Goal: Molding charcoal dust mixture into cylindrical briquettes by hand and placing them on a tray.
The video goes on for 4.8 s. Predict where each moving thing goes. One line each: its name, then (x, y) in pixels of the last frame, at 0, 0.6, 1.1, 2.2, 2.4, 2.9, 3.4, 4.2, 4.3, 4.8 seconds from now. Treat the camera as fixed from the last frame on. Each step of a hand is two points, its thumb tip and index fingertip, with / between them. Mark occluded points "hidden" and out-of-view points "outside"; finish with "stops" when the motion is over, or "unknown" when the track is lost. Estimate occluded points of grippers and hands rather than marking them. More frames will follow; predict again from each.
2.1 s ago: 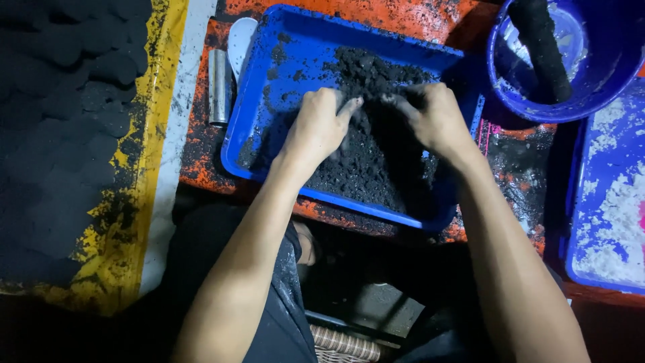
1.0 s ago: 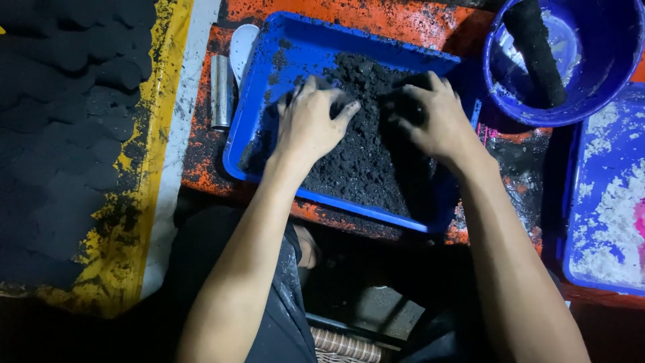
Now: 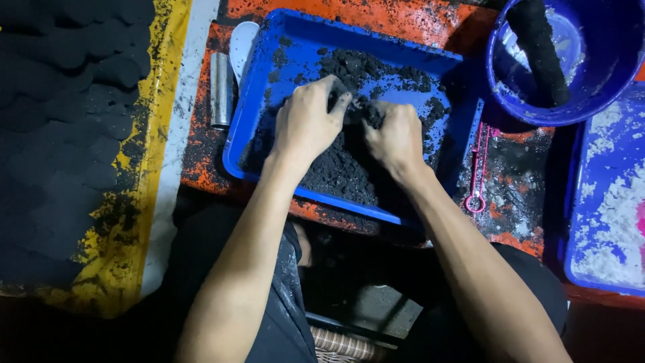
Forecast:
black charcoal dust mixture: (353, 131) (358, 132) (364, 132) (362, 132) (364, 131) (371, 142) (372, 136) (387, 133) (387, 135) (381, 131)
left hand: (346, 99)/(344, 96) (348, 100)/(337, 88) (346, 100)/(334, 90) (344, 104)/(333, 89) (346, 104)/(336, 90) (345, 141)/(320, 87) (367, 141)/(304, 122) (380, 97)/(366, 87) (378, 93)/(364, 91) (386, 81)/(373, 101)
right hand: (362, 125)/(368, 120) (372, 106)/(376, 115) (365, 109)/(370, 115) (384, 112)/(386, 105) (388, 110)/(399, 127) (395, 121)/(393, 115) (380, 153)/(407, 95) (397, 96)/(402, 88) (401, 97)/(401, 93) (400, 97)/(389, 112)

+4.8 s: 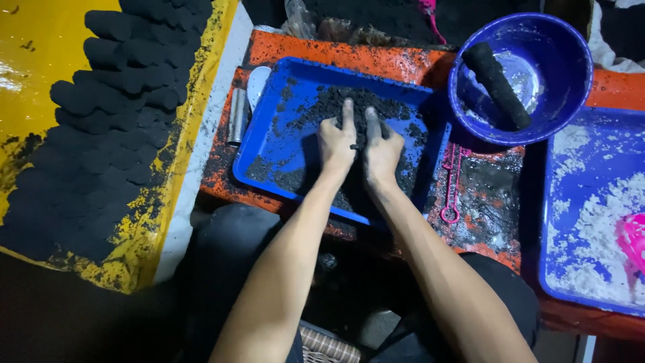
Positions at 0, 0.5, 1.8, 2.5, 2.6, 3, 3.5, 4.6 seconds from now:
black charcoal dust mixture: (358, 144) (343, 148) (340, 146) (344, 146) (344, 146) (345, 145) (343, 146) (333, 145)
left hand: (354, 101)/(352, 120) (329, 125)/(313, 125) (315, 132)/(311, 138) (309, 127)/(304, 150) (308, 117)/(301, 146) (311, 141)/(313, 135) (305, 120)/(305, 121) (304, 126)/(300, 129)
right hand: (372, 117)/(367, 131) (344, 132)/(356, 130) (348, 127)/(348, 142) (370, 136)/(373, 135) (375, 136)/(380, 143) (370, 141)/(374, 133) (371, 137)/(380, 109) (328, 180)/(333, 114)

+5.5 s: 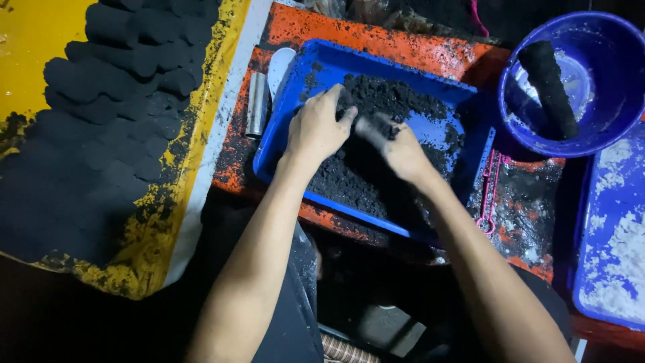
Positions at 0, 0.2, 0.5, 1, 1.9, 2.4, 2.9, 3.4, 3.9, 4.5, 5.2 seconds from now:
black charcoal dust mixture: (368, 146) (366, 144) (369, 145) (371, 147) (371, 146) (366, 152) (370, 148) (389, 151) (383, 161) (364, 157) (393, 157)
left hand: (352, 111)/(343, 96) (350, 109)/(339, 90) (349, 109)/(339, 92) (353, 154)/(355, 131) (363, 128)/(346, 91) (354, 138)/(357, 121) (375, 96)/(354, 91) (393, 116)/(395, 115) (383, 122)/(368, 143) (359, 130)/(349, 110) (412, 146)/(403, 98)
right hand: (364, 126)/(371, 138) (387, 154)/(383, 121) (381, 142)/(385, 143) (382, 140)/(389, 110) (365, 148)/(398, 90) (382, 158)/(372, 130) (404, 145)/(400, 109) (403, 126)/(412, 91) (389, 143)/(389, 119) (362, 161)/(363, 139) (445, 85)/(398, 104)

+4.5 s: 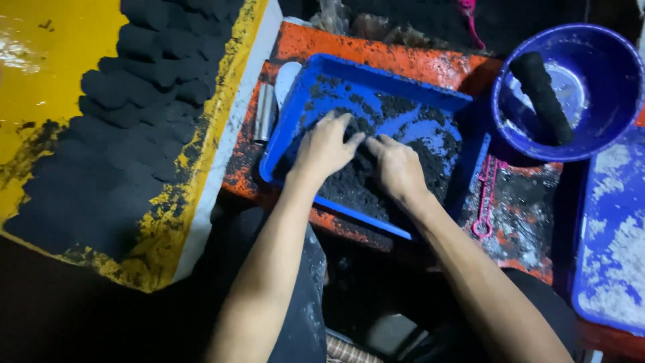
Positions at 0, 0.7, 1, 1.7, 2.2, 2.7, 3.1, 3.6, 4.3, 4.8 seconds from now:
black charcoal dust mixture: (365, 161) (390, 160) (390, 161) (389, 154) (381, 158) stops
left hand: (359, 135)/(350, 117) (407, 150)/(399, 106) (392, 139)/(382, 129) (407, 94)/(386, 104) (385, 107)/(381, 133) (380, 125)/(378, 123) (381, 91)/(362, 125) (358, 117)/(356, 119) (365, 140)/(356, 108) (372, 145)/(355, 116)
right hand: (364, 166)/(364, 146) (433, 92)/(395, 112) (437, 105)/(426, 113) (399, 124)/(400, 120) (396, 134)/(396, 126) (391, 139)/(391, 135) (392, 143)/(388, 141) (388, 150)/(389, 138) (414, 171)/(419, 134) (395, 216)/(410, 156)

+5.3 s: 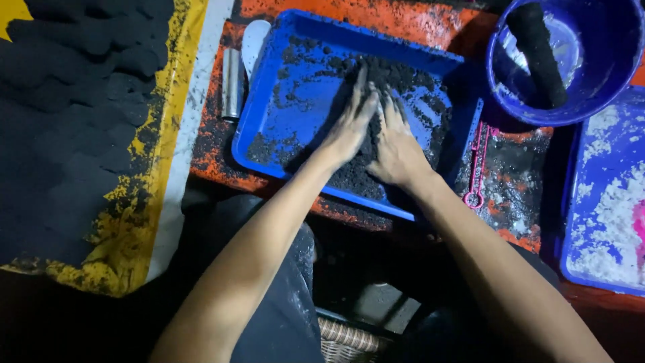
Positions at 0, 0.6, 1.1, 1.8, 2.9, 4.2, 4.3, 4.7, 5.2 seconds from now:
black charcoal dust mixture: (373, 131) (371, 127) (364, 126) (357, 124) (355, 127) (338, 111) (342, 112) (343, 114) (346, 126)
left hand: (384, 88)/(371, 76) (390, 87)/(373, 73) (396, 188)/(393, 160) (389, 219)/(398, 190) (364, 204)/(375, 156) (339, 112)/(307, 58) (337, 112)/(306, 58) (323, 91)/(301, 53) (339, 95)/(329, 78)
right hand: (364, 164)/(377, 96) (358, 118)/(363, 104) (407, 156)/(407, 125) (442, 123)/(437, 112) (406, 215)/(413, 190) (336, 182)/(325, 129) (322, 176)/(318, 142) (296, 131)/(313, 126) (351, 95)/(361, 103)

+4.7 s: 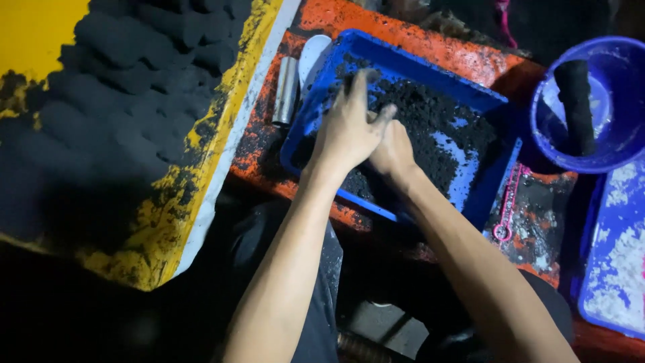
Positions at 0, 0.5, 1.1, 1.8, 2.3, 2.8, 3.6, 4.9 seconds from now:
black charcoal dust mixture: (398, 136) (408, 149) (425, 147) (437, 150) (426, 149) stops
left hand: (391, 113)/(374, 75) (411, 119)/(399, 102) (418, 149)/(406, 140) (456, 128)/(408, 107) (417, 114)/(411, 143) (442, 126)/(427, 137) (444, 128)/(430, 139) (449, 138)/(431, 127)
right hand: (342, 146)/(358, 143) (423, 121)/(416, 128) (463, 144)/(455, 142) (473, 135)/(477, 127) (466, 134)/(468, 127) (463, 128)/(467, 124) (461, 128)/(468, 123) (456, 133)/(466, 123)

